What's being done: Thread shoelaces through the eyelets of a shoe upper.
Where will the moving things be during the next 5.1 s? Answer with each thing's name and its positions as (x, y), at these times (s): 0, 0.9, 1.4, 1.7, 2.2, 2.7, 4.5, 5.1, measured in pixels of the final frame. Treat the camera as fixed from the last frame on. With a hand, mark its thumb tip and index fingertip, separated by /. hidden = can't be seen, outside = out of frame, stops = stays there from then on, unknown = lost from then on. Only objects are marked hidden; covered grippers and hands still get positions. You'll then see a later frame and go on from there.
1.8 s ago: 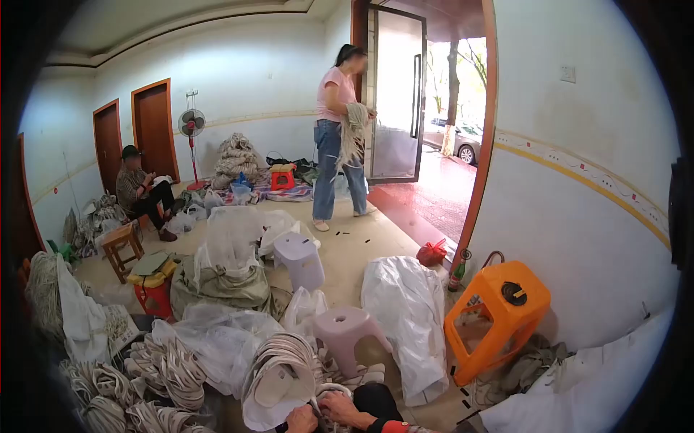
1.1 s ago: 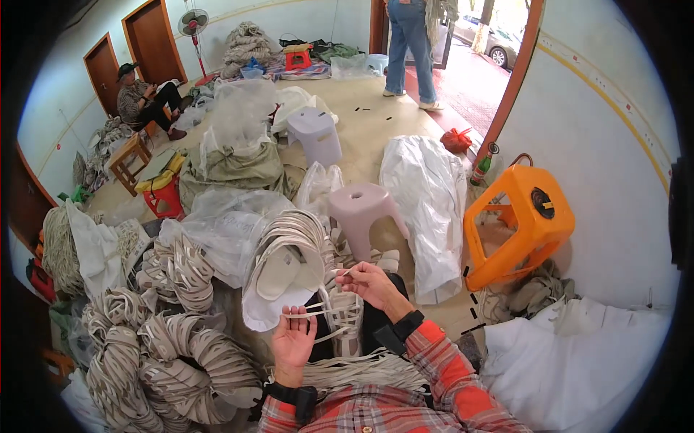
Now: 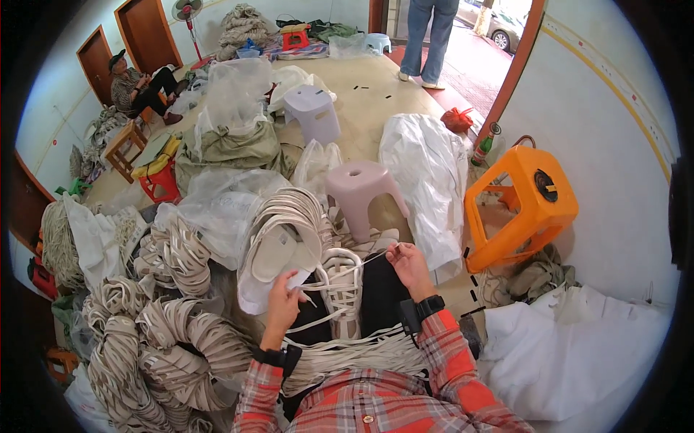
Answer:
beige shoe upper: (343, 294) (341, 284) (335, 282) (339, 278) (345, 292) stops
flat white shoelace: (338, 277) (317, 312) (278, 331) (312, 313) (321, 302) (331, 313) (353, 290) (441, 302)
left hand: (303, 290)/(301, 284) (300, 321)/(305, 319) (126, 371)/(132, 374) (94, 392)/(99, 396) (107, 317)/(103, 310) (326, 313)/(321, 316) (326, 312)/(330, 312) (332, 314)/(333, 297)
right hand: (400, 244)/(398, 243) (327, 313)/(327, 308) (322, 311)/(327, 310) (321, 308)/(325, 306) (307, 393)/(301, 389) (342, 314)/(341, 307) (395, 260)/(392, 261) (650, 239)/(648, 240)

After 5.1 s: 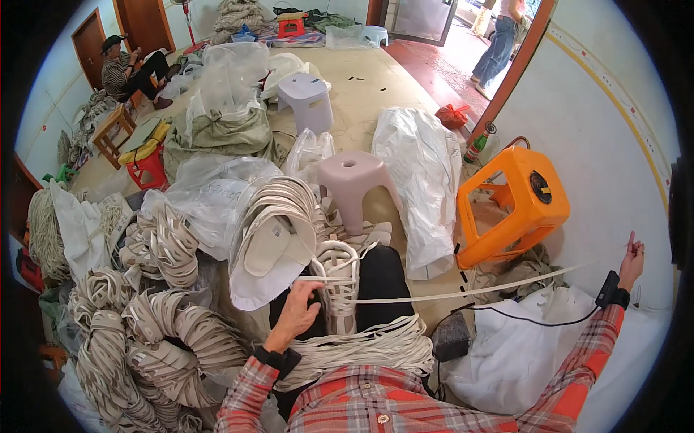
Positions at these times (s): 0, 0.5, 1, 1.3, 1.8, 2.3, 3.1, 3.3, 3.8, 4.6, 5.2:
beige shoe upper: (338, 287) (335, 284) (360, 264) (357, 267) (331, 282) (336, 286) (339, 276) (334, 281) stops
flat white shoelace: (434, 297) (352, 299) (363, 275) (361, 277) (350, 287) (350, 298) (214, 315) (268, 334) (318, 308) (320, 304) (318, 290)
left hand: (324, 308)/(325, 290) (338, 304)/(338, 291) (368, 295)/(371, 283) (359, 298)/(365, 285) (342, 293)/(340, 291) (324, 316)/(327, 313) (51, 298)/(52, 281) (236, 300)/(241, 287) (314, 295)/(309, 293) stops
right hand: (633, 246)/(631, 247) (367, 296)/(366, 294) (374, 287)/(378, 286) (377, 284)/(376, 279) (355, 296)/(353, 290) (374, 303)/(382, 299) (312, 320)/(313, 313) (314, 329)/(311, 323) (329, 310)/(327, 292) (332, 313)/(327, 291) (333, 296)/(325, 288)

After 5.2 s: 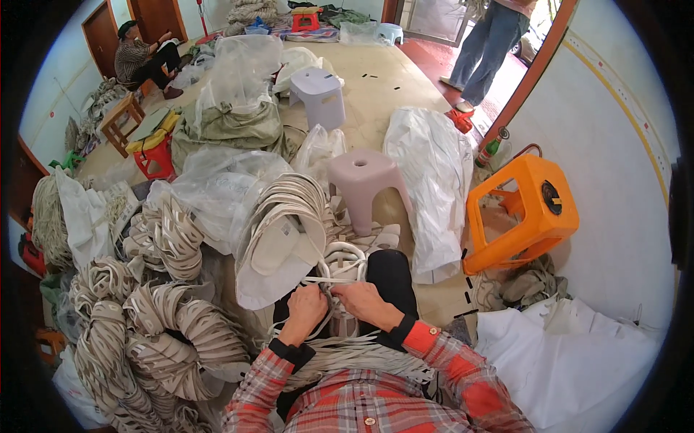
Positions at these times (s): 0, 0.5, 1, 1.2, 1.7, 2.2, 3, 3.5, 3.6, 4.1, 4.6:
flat white shoelace: (327, 290) (359, 274) (391, 278) (444, 282) (497, 331) (231, 328) (332, 281) (335, 282) (333, 282) (341, 282) (328, 281)
left hand: (321, 294)/(316, 295) (277, 315)/(284, 313) (296, 317)/(307, 311) (322, 305)/(327, 300) (394, 349)/(404, 339) (99, 323)/(101, 307) (331, 290)/(327, 287) (333, 290)/(332, 289) (334, 290)/(333, 289) (338, 288)/(333, 285) (339, 293)/(334, 288)
right hand: (342, 297)/(335, 289) (402, 251)/(403, 250) (502, 240)/(504, 233) (599, 248)/(600, 239) (669, 265)/(670, 241) (482, 225)/(473, 223) unknown

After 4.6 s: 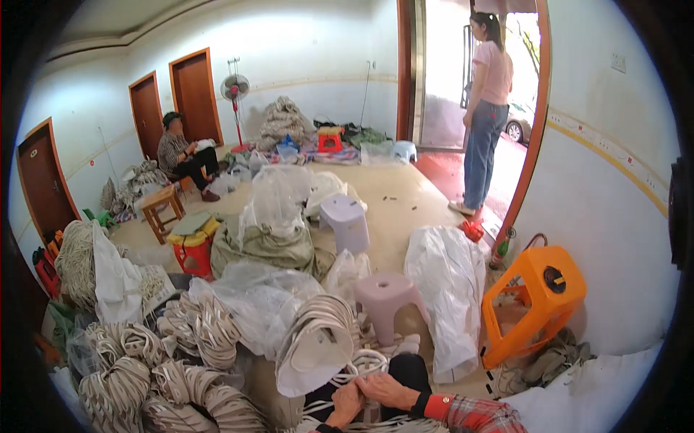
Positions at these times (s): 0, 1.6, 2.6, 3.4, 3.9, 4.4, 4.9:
flat white shoelace: (356, 378) (444, 411) (380, 384) (380, 375) (315, 365) (302, 399) (354, 376)
left hand: (365, 389)/(360, 385) (399, 431)/(403, 426) (370, 384)/(378, 382) (358, 372)/(355, 370) (209, 329)/(214, 334) (247, 348)/(254, 347) (348, 380)/(344, 380)
right hand: (367, 388)/(364, 382) (548, 338)/(546, 332) (388, 391)/(387, 386) (380, 387)/(386, 384) (391, 401)/(395, 399) (337, 422)/(334, 419) (362, 385)/(362, 376)

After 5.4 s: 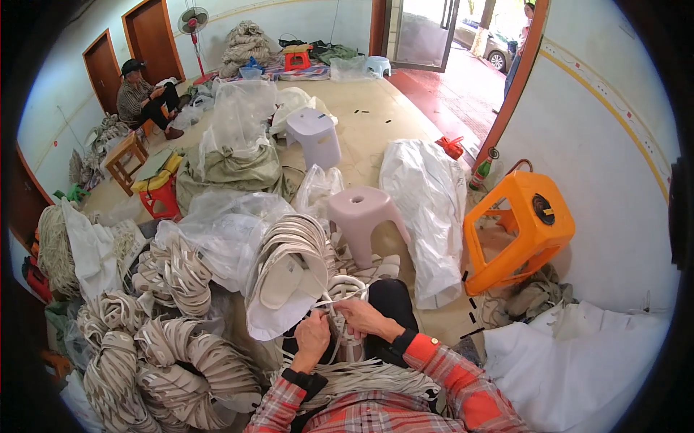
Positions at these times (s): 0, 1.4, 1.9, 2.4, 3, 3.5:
flat white shoelace: (329, 304) (357, 313) (379, 294) (403, 291) (444, 294) (390, 328)
left hand: (326, 317)/(322, 317) (332, 336)/(338, 336) (314, 341)/(318, 341) (313, 325)/(318, 323) (370, 314)/(372, 310) (381, 328)/(382, 325)
right hand: (340, 312)/(332, 302) (412, 253)/(407, 240) (417, 269)/(409, 270) (510, 247)/(505, 251) (550, 241)/(546, 236) (401, 337)/(408, 336)

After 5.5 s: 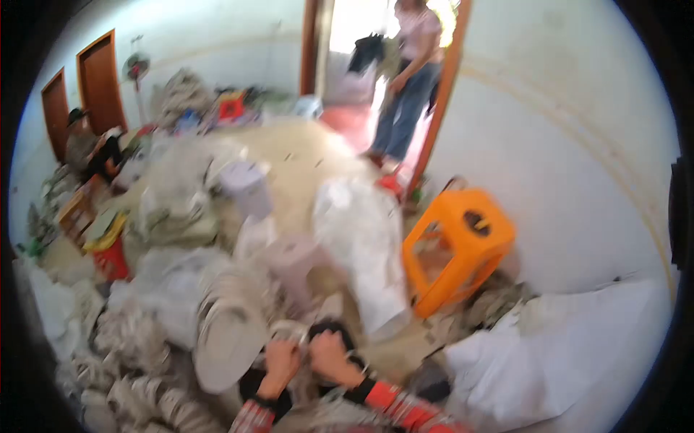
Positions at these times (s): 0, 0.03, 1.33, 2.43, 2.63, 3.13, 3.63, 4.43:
beige shoe upper: (297, 355) (294, 357) (286, 366) (295, 358) (293, 366) (282, 377) stops
flat white shoelace: (304, 346) (303, 350) (295, 356) (313, 346) (303, 351) (287, 357) (291, 361) (280, 365)
left hand: (297, 350)/(297, 349) (297, 350)/(297, 350) (259, 345)/(263, 349) (293, 337)/(290, 333) (295, 345)/(291, 343) (269, 335)/(278, 335) (272, 343)/(280, 340) (254, 343)/(250, 322)
right hand: (315, 353)/(317, 350) (311, 354)/(313, 350) (330, 359)/(327, 354) (316, 367)/(312, 364) (308, 371)/(307, 367) (278, 329)/(275, 324) (285, 339)/(277, 336) (275, 353)/(260, 341)

